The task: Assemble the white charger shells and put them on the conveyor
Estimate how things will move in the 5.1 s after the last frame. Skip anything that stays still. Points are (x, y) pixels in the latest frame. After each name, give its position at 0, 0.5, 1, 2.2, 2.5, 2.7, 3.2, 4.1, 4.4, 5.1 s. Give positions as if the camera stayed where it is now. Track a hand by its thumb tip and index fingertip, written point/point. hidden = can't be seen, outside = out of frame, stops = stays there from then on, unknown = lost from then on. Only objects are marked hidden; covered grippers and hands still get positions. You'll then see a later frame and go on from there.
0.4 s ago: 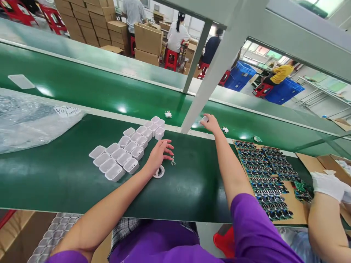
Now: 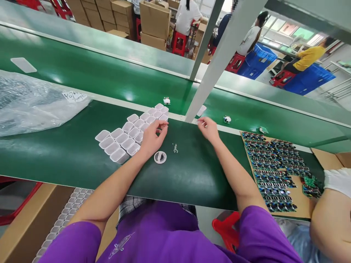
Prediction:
white charger shell: (163, 119) (163, 119) (167, 118) (186, 148) (186, 147) (186, 147) (185, 145) (181, 152) stops
left hand: (167, 127)/(168, 124) (164, 126)/(166, 116) (167, 122)/(171, 118) (187, 155)/(182, 146) (188, 155)/(182, 146) (188, 155)/(182, 146) (187, 154)/(181, 144) (181, 148)/(182, 147) (181, 149)/(182, 148) (182, 145)/(183, 146)
right hand: (198, 124)/(195, 121) (179, 150)/(178, 151) (181, 149)/(179, 153) (194, 147)/(190, 148) (193, 148)/(190, 148) (192, 148)/(189, 148) (192, 148)/(187, 144) (184, 150)/(181, 148) (184, 151)/(181, 149) (183, 151)/(180, 146)

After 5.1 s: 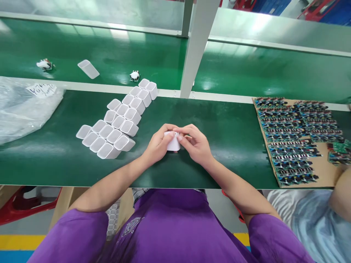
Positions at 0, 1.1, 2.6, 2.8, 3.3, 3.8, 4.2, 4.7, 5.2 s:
white charger shell: (173, 141) (162, 74) stops
white charger shell: (133, 115) (127, 112) (176, 126) (176, 134) (177, 135) (174, 132) (173, 132) (171, 134) (169, 133)
left hand: (175, 129)/(178, 130) (138, 117)/(136, 107) (178, 135)/(164, 121) (182, 141)/(180, 121) (183, 141)/(177, 129) (182, 138)/(173, 126) (179, 137)/(170, 124) (173, 131)/(174, 124) (175, 130)/(170, 127)
right hand: (177, 137)/(173, 131) (179, 123)/(173, 121) (185, 132)/(182, 133) (186, 131)/(183, 133) (187, 131)/(183, 132) (188, 131)/(182, 133) (183, 135)/(175, 132) (180, 131)/(175, 129) (177, 132)/(175, 131)

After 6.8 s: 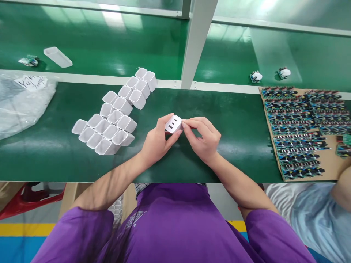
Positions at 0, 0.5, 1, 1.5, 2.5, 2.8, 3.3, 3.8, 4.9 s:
white charger shell: (174, 124) (173, 124) (163, 122) (164, 125) (172, 136) (172, 136) (172, 135) (155, 117) (169, 130)
round white ring tool: hidden hidden hidden hidden hidden hidden hidden (155, 140) (191, 126)
left hand: (181, 130)/(172, 116) (179, 130)/(172, 116) (166, 123)/(164, 112) (168, 123)/(168, 115) (178, 133)/(178, 129) (177, 134)/(179, 129) (180, 133)/(178, 130) (154, 103)/(158, 106) (176, 131)/(174, 121)
right hand: (187, 123)/(180, 125) (185, 126)/(178, 125) (175, 138)/(164, 123) (180, 138)/(166, 124) (177, 136)/(175, 132) (179, 137)/(176, 133) (178, 135)/(175, 133) (180, 122)/(175, 121) (183, 118)/(187, 118)

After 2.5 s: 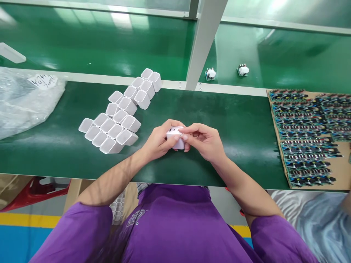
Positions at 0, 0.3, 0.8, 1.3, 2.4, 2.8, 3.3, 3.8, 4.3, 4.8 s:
white charger shell: (175, 138) (176, 138) (176, 137) (159, 117) (172, 132) (173, 135) (174, 136) (175, 134) (148, 106) (185, 102)
round white ring tool: hidden hidden hidden (159, 140) (195, 128) (193, 131) (194, 132) (192, 131) (162, 146) (166, 153)
left hand: (182, 134)/(182, 130) (181, 135)/(182, 131) (183, 135)/(182, 132) (159, 104)/(163, 107) (179, 132)/(178, 122) (179, 137)/(176, 125) (180, 137)/(177, 127) (180, 135)/(177, 126) (150, 100)/(150, 95) (170, 110)/(169, 108)
right hand: (181, 137)/(179, 133) (182, 139)/(180, 134) (182, 137)/(178, 134) (184, 123)/(178, 123) (188, 120)/(191, 119) (186, 123)/(189, 123) (186, 125)/(188, 124) (185, 125)/(187, 124) (158, 145)/(160, 145) (188, 110)/(192, 95)

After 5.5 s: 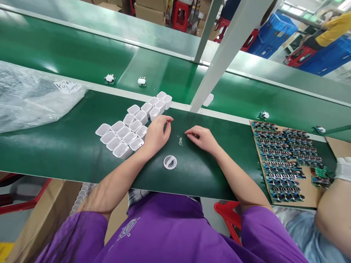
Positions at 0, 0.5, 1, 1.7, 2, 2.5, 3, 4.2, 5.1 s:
white charger shell: (155, 113) (153, 114) (183, 130) (192, 154) (192, 148) (188, 143) (188, 139) (184, 136) (181, 146)
left hand: (170, 124)/(173, 122) (160, 122)/(157, 123) (181, 130)/(176, 124) (191, 155)/(199, 139) (191, 152)/(197, 135) (193, 147)/(190, 133) (194, 148)/(188, 133) (190, 145)/(181, 130) (190, 141)/(187, 139)
right hand: (188, 133)/(185, 134) (184, 144)/(184, 150) (196, 137)/(195, 139) (200, 138)/(195, 139) (204, 135)/(201, 137) (202, 140)/(197, 141) (202, 142)/(197, 140) (194, 145)/(192, 134) (191, 143)/(188, 141)

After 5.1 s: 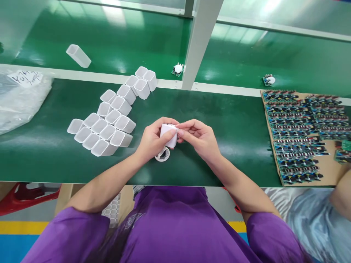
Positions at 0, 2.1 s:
white charger shell: (169, 135) (158, 121)
left hand: (178, 130)/(177, 126) (132, 89)/(154, 119)

